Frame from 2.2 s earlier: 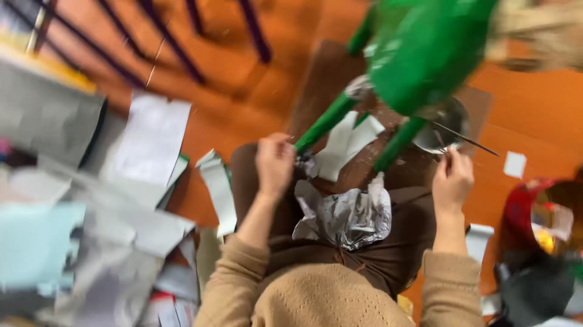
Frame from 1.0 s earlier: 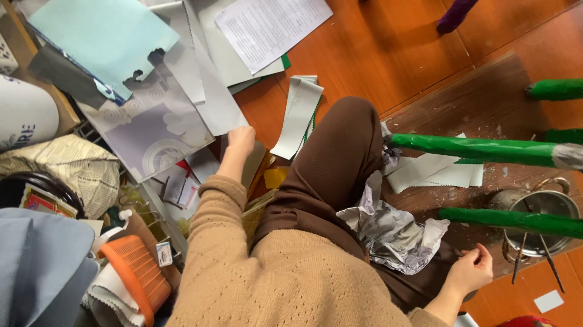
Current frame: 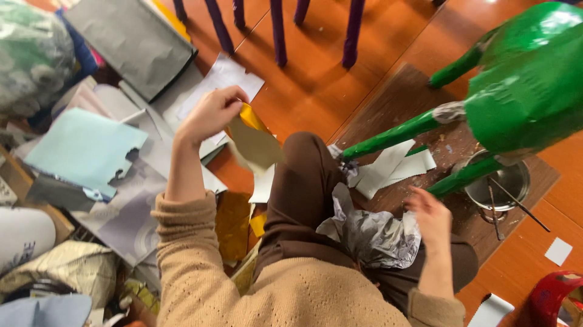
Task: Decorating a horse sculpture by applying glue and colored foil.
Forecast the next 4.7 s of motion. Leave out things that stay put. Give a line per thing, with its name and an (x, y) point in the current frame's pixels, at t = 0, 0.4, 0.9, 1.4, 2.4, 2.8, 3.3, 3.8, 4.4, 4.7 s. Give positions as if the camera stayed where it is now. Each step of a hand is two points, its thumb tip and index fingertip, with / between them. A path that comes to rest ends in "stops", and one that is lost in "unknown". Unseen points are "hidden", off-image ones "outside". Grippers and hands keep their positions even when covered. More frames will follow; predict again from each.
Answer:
gold foil sheet: (253, 144) (317, 172) (373, 178) (397, 189) (426, 206) outside outside outside outside outside
left hand: (239, 107)/(249, 101) (299, 115)/(311, 109) (307, 179)/(317, 168) (268, 173)/(259, 163) (434, 208)/(434, 203) (536, 113)/(559, 111) outside outside outside outside
right hand: (414, 204)/(412, 190) (334, 179)/(340, 135) (371, 183)/(377, 174) (414, 182)/(413, 195) (469, 225)/(467, 203) outside outside outside outside outside

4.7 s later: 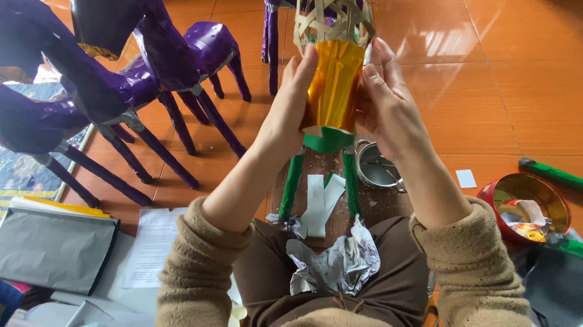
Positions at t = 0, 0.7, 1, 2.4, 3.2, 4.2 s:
green horse sculpture with woven bamboo head: (328, 104) (328, 104) (328, 104) (267, 126) stops
gold foil sheet: (332, 87) (332, 81) (329, 78) (264, 164) (273, 169) (271, 166)
left hand: (310, 46)/(316, 52) (323, 39)/(351, 54) (322, 35)/(347, 48) (216, 159)/(254, 136) (239, 179)/(274, 149) (242, 180)/(279, 152)
right hand: (369, 68)/(376, 42) (371, 55)/(353, 37) (364, 55)/(354, 31) (295, 200)/(317, 160) (292, 197)/(285, 190) (279, 177)/(292, 184)

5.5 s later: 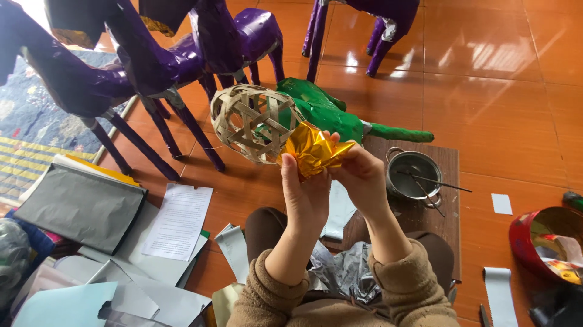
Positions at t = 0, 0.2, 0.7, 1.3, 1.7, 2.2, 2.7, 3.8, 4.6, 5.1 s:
green horse sculpture with woven bamboo head: (308, 114) (309, 113) (305, 112) (303, 111) (306, 113) (308, 114) (300, 114) (342, 86) (362, 103) (365, 119)
gold foil sheet: (312, 150) (315, 151) (307, 151) (303, 150) (300, 151) (305, 155) (301, 150) (331, 47) (368, 89) (381, 85)
left hand: (285, 158)/(313, 134) (289, 157)/(310, 135) (282, 156)/(308, 136) (275, 158)/(302, 142) (275, 163)/(307, 147) (282, 159)/(306, 142) (276, 153)/(301, 138) (305, 20)/(340, 18) (359, 69)/(368, 71) (360, 57)/(364, 54)
right hand: (326, 168)/(330, 157) (321, 159)/(330, 149) (310, 175)/(332, 110) (324, 160)/(332, 154) (327, 169)/(333, 154) (324, 164)/(323, 133) (317, 139)/(298, 97) (309, 122)/(313, 77) (353, 126)/(359, 106) (389, 121)/(380, 114)

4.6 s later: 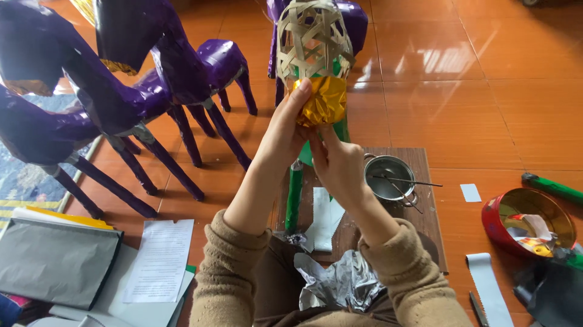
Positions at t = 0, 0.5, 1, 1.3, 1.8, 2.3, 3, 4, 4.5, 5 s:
green horse sculpture with woven bamboo head: (319, 114) (324, 128) (333, 109) (333, 109) (333, 109) (333, 109) (333, 109) (326, 110) (318, 107) (324, 160)
gold foil sheet: (322, 101) (332, 96) (331, 89) (331, 89) (331, 89) (331, 89) (331, 89) (326, 77) (333, 227) hidden
green foil strip with white backing: (322, 220) (322, 220) (322, 220) (322, 220) (324, 224) (320, 226) (322, 119) (324, 64) (328, 174) (330, 238)
left hand: (309, 84)/(319, 84) (307, 73)/(313, 70) (279, 104)/(288, 90) (293, 208)/(292, 208) (321, 231)/(313, 227) (319, 225)/(321, 219) (291, 112)/(312, 107) (290, 24)/(317, 26) (310, 188)/(319, 162) (313, 225)/(318, 229)
right hand: (313, 136)/(316, 117) (344, 127)/(335, 122) (362, 167)/(362, 147) (360, 201)/(360, 182) (364, 228)/(360, 221) (343, 208)/(325, 221) (367, 110)/(341, 111) (368, 25)/(339, 33) (356, 179)/(340, 161) (364, 243)/(357, 234)

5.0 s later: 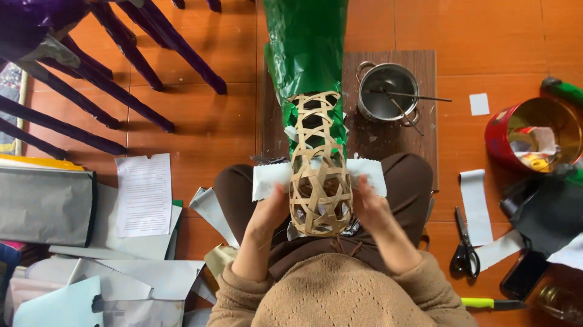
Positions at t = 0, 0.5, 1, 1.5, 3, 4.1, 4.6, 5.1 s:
green horse sculpture with woven bamboo head: (310, 82) (315, 88) (322, 98) (323, 104) (310, 96) (312, 74) (312, 79) (310, 84)
green foil strip with white backing: (319, 179) (324, 188) (324, 190) (325, 192) (314, 183) (313, 169) (313, 165) (311, 164)
left hand: (297, 171)/(306, 170) (296, 173)/(301, 181) (308, 172)/(305, 185) (337, 195)/(300, 163) (318, 190)/(302, 149) (290, 171)/(293, 146) (292, 173)/(297, 142) (279, 161)/(288, 146)
right hand: (358, 179)/(350, 172) (346, 192)/(339, 176) (334, 203)/(333, 178) (337, 194)/(343, 165) (333, 192)/(331, 190) (351, 171)/(348, 157) (329, 147)/(326, 128) (328, 147)/(320, 132)

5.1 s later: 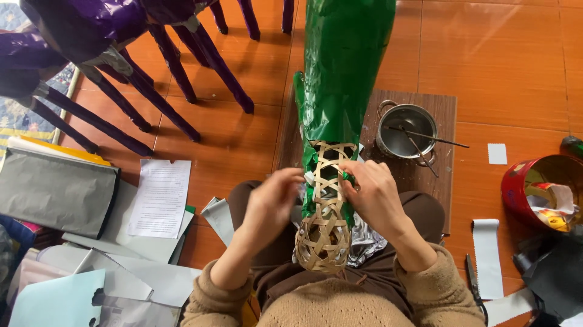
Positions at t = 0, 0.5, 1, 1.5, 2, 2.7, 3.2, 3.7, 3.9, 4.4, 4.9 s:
green horse sculpture with woven bamboo head: (335, 123) (342, 117) (348, 84) (350, 42) (358, 64) (355, 80) stops
gold foil sheet: hidden hidden hidden (397, 8) (393, 13) (399, 43) stops
green foil strip with white backing: (362, 158) (362, 158) (362, 158) (362, 158) (362, 158) (362, 158) (339, 154) (321, 155) (322, 153) stops
thin wooden glue stick: (420, 153) (420, 153) (420, 153) (420, 153) (420, 153) (438, 145) (398, 167) (347, 178) (335, 161) (330, 151) (342, 151)
left hand: (297, 188)/(307, 176) (319, 175)/(322, 171) (306, 139)/(306, 106) (309, 140)/(296, 111) (316, 152)/(304, 135) (324, 188)/(317, 176) (323, 179)/(317, 180) (320, 180)/(317, 182) stops
right hand: (344, 180)/(339, 166) (349, 176)/(348, 169) (365, 126)/(361, 128) (406, 30)/(399, 19) (408, 76)/(412, 69) (424, 158)/(426, 159) (408, 184)/(402, 177) (365, 201)/(359, 196) (344, 178)/(342, 173) (339, 171)/(340, 167) (347, 171)/(343, 158)

